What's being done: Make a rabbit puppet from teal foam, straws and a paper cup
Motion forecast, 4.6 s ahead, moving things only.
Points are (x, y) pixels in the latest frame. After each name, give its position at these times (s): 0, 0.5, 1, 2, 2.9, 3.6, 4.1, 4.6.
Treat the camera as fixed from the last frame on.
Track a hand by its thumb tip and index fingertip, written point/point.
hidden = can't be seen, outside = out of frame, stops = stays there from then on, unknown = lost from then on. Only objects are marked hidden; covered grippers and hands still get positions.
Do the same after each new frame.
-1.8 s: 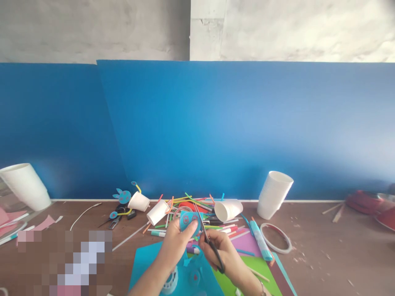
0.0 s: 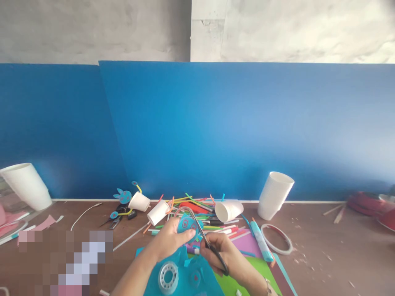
black-handled scissors: (210, 246) (213, 238) (212, 238) (208, 243) (212, 237) (207, 245) stops
teal foam rabbit face: (188, 226) (191, 235) (192, 225) (190, 225) (196, 225) stops
left hand: (197, 230)/(196, 226) (198, 245)/(199, 240) (201, 222)/(201, 227) (199, 222)/(199, 223) (200, 222)/(203, 226) (197, 220)/(199, 225) (199, 223)/(200, 231) (200, 223)/(201, 228)
right hand: (196, 253)/(204, 255) (200, 242)/(203, 246) (199, 243)/(203, 241) (196, 247)/(202, 253) (199, 236)/(201, 241) (194, 244)/(194, 244) (195, 242)/(196, 247) (197, 239)/(201, 250)

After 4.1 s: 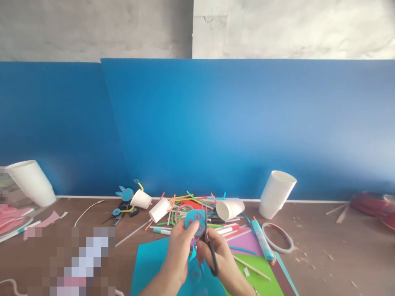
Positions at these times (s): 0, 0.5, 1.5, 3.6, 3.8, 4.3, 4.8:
teal foam rabbit face: (195, 222) (195, 222) (193, 220) hidden (188, 222) (189, 225) (188, 227)
right hand: (196, 239)/(197, 244) (198, 236)/(202, 247) (197, 237)/(201, 246) (195, 242)/(203, 250) (194, 242)/(201, 250) (194, 244)/(200, 252) (195, 248)/(201, 254)

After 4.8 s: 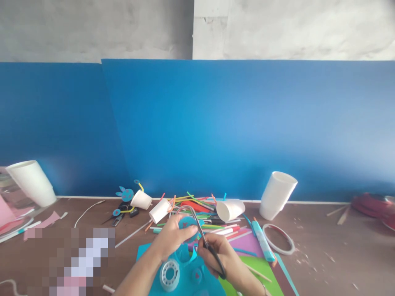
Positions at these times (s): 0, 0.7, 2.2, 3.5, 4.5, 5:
black-handled scissors: (207, 246) (207, 247) (207, 253) (223, 232) (225, 253) (237, 257)
teal foam rabbit face: (188, 228) (188, 229) (187, 238) (206, 233) (214, 270) (214, 270)
left hand: (198, 227)/(199, 220) (196, 230)/(190, 217) (193, 244)/(193, 226) (205, 230)/(197, 232) (193, 282)/(196, 280) (170, 293)/(175, 261)
right hand: (195, 249)/(201, 255) (195, 251)/(201, 258) (195, 261)/(200, 263) (211, 234)/(214, 238) (225, 260)/(222, 264) (235, 259)/(238, 250)

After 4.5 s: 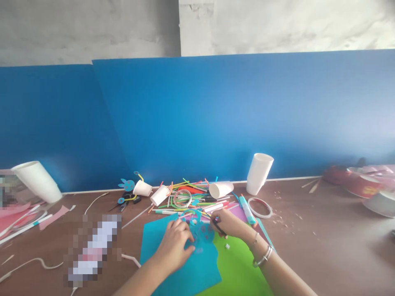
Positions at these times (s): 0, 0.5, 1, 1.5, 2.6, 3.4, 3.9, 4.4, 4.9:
black-handled scissors: (216, 221) (226, 224) (227, 231) hidden (220, 234) stops
paper cup with pink and orange straws: (160, 196) (160, 196) (160, 192) (164, 192) (194, 215) (192, 217) stops
thin white tape roll: (182, 198) (182, 198) (182, 198) (182, 198) (182, 198) (182, 198) (182, 198) (181, 194) (180, 182)
clear tape roll with white spoked core: (172, 239) (173, 239) (181, 237) stops
left hand: (191, 244)/(194, 242) (173, 253)/(176, 231) (172, 207)/(173, 199) (166, 196)/(158, 185) (186, 206)/(184, 197) (173, 196)/(176, 196) (176, 207)/(182, 203) (175, 201)/(180, 202) (178, 192)/(180, 193)
right hand: (217, 226)/(215, 230) (225, 225)/(228, 219) (232, 241)/(227, 218) unknown

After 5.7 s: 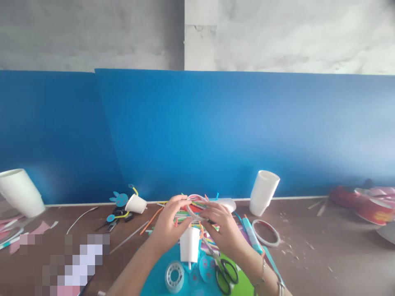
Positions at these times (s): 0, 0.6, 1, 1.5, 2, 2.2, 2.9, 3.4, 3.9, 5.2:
paper cup with pink and orange straws: (189, 244) (189, 244) (189, 244) (189, 244) (189, 244) (189, 244) (189, 244) (189, 244) (189, 244) (199, 252)
thin white tape roll: (197, 206) (209, 212) (213, 225) (212, 222) (205, 213) (204, 214) (202, 215) (208, 220) (211, 237) hidden
left hand: (191, 216)/(192, 206) (188, 217)/(188, 201) (188, 227)/(193, 224) (192, 228)/(197, 233) (198, 221)/(202, 212) (199, 219)/(200, 222) (192, 213)/(193, 219) (187, 206)/(192, 216) (184, 210)/(169, 195) (201, 223)/(201, 222)
right hand: (202, 219)/(196, 217) (212, 220)/(211, 225) (221, 236)/(217, 237) (216, 232)/(212, 233) (204, 222)/(203, 227) (204, 218)/(200, 225) (207, 215)/(202, 225) (204, 221)/(202, 214) (210, 214)/(207, 219) (204, 222)/(203, 226)

